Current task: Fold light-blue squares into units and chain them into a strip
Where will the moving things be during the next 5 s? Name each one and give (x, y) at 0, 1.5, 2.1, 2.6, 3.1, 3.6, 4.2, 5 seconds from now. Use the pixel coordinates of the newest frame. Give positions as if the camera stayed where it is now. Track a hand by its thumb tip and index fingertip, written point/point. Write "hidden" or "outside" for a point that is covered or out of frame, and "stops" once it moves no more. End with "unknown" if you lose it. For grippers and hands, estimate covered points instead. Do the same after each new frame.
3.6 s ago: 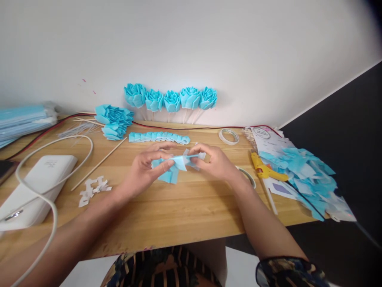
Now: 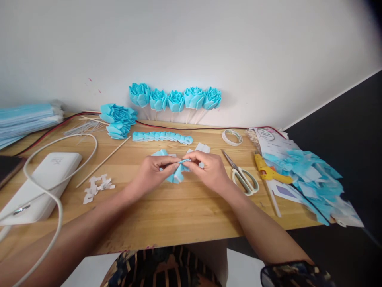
stack of light-blue squares: (180, 167) (178, 165) (172, 159) (173, 160) (182, 166) (175, 161) (174, 163) (165, 152)
light-blue square: (203, 148) (203, 148) (203, 148) (203, 153) (186, 154) (182, 149) (187, 158) (190, 155)
left hand: (180, 164)/(185, 165) (178, 162)/(178, 166) (173, 154)/(171, 158) (173, 155)/(173, 159) (181, 165)/(182, 168) (174, 156)/(175, 158) (175, 157)/(176, 157) (166, 148)/(165, 153)
right hand: (184, 162)/(182, 160) (184, 163)/(179, 152) (216, 139)/(212, 137) (207, 147)/(209, 149) (187, 158)/(189, 153) (188, 158)/(183, 152) (190, 155)/(190, 153) (193, 154)/(190, 142)

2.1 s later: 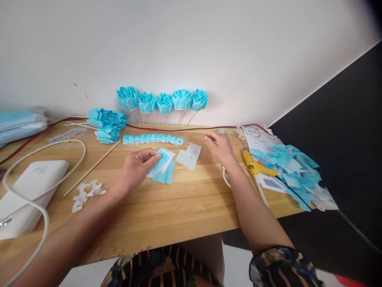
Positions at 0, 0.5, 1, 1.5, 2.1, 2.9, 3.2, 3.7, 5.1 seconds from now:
stack of light-blue squares: (163, 159) (163, 161) (172, 166) (166, 161) (164, 163) (155, 153) (162, 161) (168, 166) (166, 165)
light-blue square: (194, 150) (193, 152) (174, 154) (170, 149) (175, 157) (178, 154) (160, 183) hidden hidden
left hand: (163, 155)/(162, 159) (164, 155)/(163, 160) (171, 165)/(173, 168) (164, 156)/(165, 159) (165, 158)/(167, 158) (156, 150)/(155, 154) (165, 157)/(163, 161) (170, 161)/(170, 168) (171, 165)/(173, 165)
right hand: (205, 138)/(202, 136) (197, 146)/(199, 148) (177, 158)/(179, 153) (178, 157)/(173, 152) (180, 155)/(179, 153) (183, 154)/(180, 142) (169, 176)/(167, 172) (173, 164)/(169, 157) (173, 161)/(174, 161)

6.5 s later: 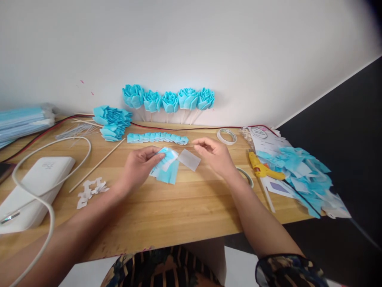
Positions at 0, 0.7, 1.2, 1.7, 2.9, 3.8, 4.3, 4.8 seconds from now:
stack of light-blue squares: (167, 157) (176, 166) (177, 165) (176, 166) (176, 167) (173, 163) (158, 143) (163, 152)
light-blue square: (189, 159) (185, 146) (178, 150) (187, 159) hidden hidden hidden hidden
left hand: (168, 155)/(168, 157) (175, 165)/(176, 167) (174, 165)/(175, 167) (171, 165)/(174, 167) (173, 162)/(175, 170) (172, 165)/(174, 156) (156, 144)/(158, 146) (161, 149)/(160, 153)
right hand: (195, 148)/(191, 146) (192, 148)/(195, 148) (186, 156)/(181, 148) (192, 154)/(189, 154) (179, 161)/(176, 161) (179, 162)/(177, 160) (184, 153)/(180, 154) (178, 162)/(181, 163)

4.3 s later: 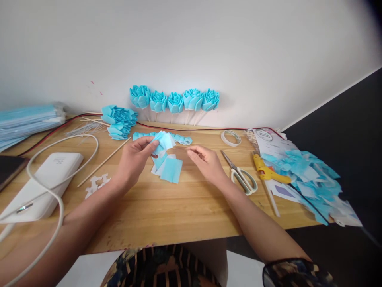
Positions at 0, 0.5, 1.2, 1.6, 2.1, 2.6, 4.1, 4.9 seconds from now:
stack of light-blue squares: (163, 142) (167, 151) (174, 159) (166, 164) (167, 159) (174, 161) (173, 163) (171, 164)
light-blue square: (171, 170) (174, 169) (192, 143) (176, 159) (170, 158) (173, 159) hidden hidden
left hand: (161, 143)/(163, 145) (166, 148)/(165, 153) (175, 157)/(174, 162) (176, 156)/(178, 157) (175, 157)/(175, 155) (178, 160)/(179, 158) (177, 159)/(179, 161) (175, 158)/(177, 162)
right hand: (188, 153)/(184, 154) (181, 162)/(185, 163) (202, 148)/(199, 146) (184, 166)/(177, 168) (180, 167)/(178, 167) (183, 157)/(185, 152) (184, 166)/(181, 168) (184, 170)/(179, 169)

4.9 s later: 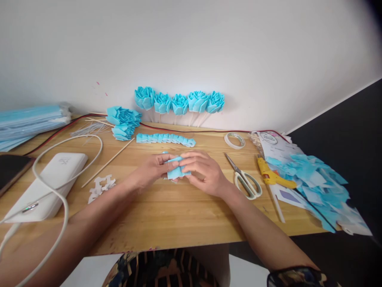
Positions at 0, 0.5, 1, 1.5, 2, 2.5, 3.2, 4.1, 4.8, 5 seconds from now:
stack of light-blue squares: (175, 167) (164, 147) (169, 152) (184, 169) (179, 161) (167, 150) (179, 162) (179, 164) (161, 143) (158, 142)
light-blue square: hidden (172, 168) (180, 166) (190, 164) (186, 156) (189, 160) (188, 156) hidden hidden hidden
left hand: (180, 161)/(181, 165) (165, 144)/(167, 147) (169, 148)/(170, 150) (183, 167)/(184, 170) (178, 159)/(180, 159) (167, 147)/(170, 149) (178, 162)/(181, 163) (179, 161)/(183, 163) (162, 143)/(163, 140) (158, 141)/(159, 138)
right hand: (188, 173)/(183, 173) (182, 163)/(178, 157) (186, 159)/(188, 160) (189, 158)/(188, 150) (190, 158)/(188, 159) (199, 157)/(194, 155) (192, 158)/(187, 149) (183, 167)/(181, 168) (188, 159)/(185, 160) (183, 158)/(178, 158)

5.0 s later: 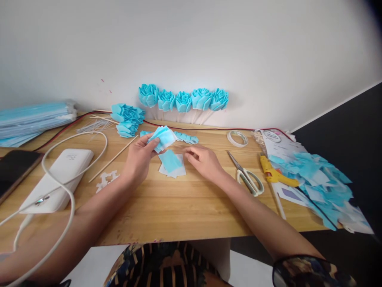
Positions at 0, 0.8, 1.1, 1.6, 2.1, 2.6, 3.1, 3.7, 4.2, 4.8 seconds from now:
stack of light-blue squares: (162, 139) (164, 139) (169, 143) (179, 162) (185, 176) (173, 160) (176, 156) (175, 155) (180, 157) (180, 157)
light-blue square: (170, 161) (184, 156) (185, 156) (197, 148) (196, 153) (185, 159) (178, 159) (179, 154) (181, 157) hidden
left hand: (163, 138)/(163, 135) (164, 138)/(166, 135) (168, 143)/(172, 139) (177, 160)/(180, 161) (183, 170)/(188, 171) (184, 163)/(185, 162) (176, 147)/(181, 150) (180, 155)/(182, 150) (182, 158)/(186, 151) (186, 160)/(182, 150)
right hand: (186, 155)/(181, 155) (184, 147)/(183, 141) (187, 149)/(183, 143) (200, 143)/(199, 142) (200, 144)/(199, 148) (195, 163)/(188, 165) (185, 165)/(178, 169) (188, 158)/(183, 158) (189, 153)/(188, 157) (188, 153)/(187, 158)

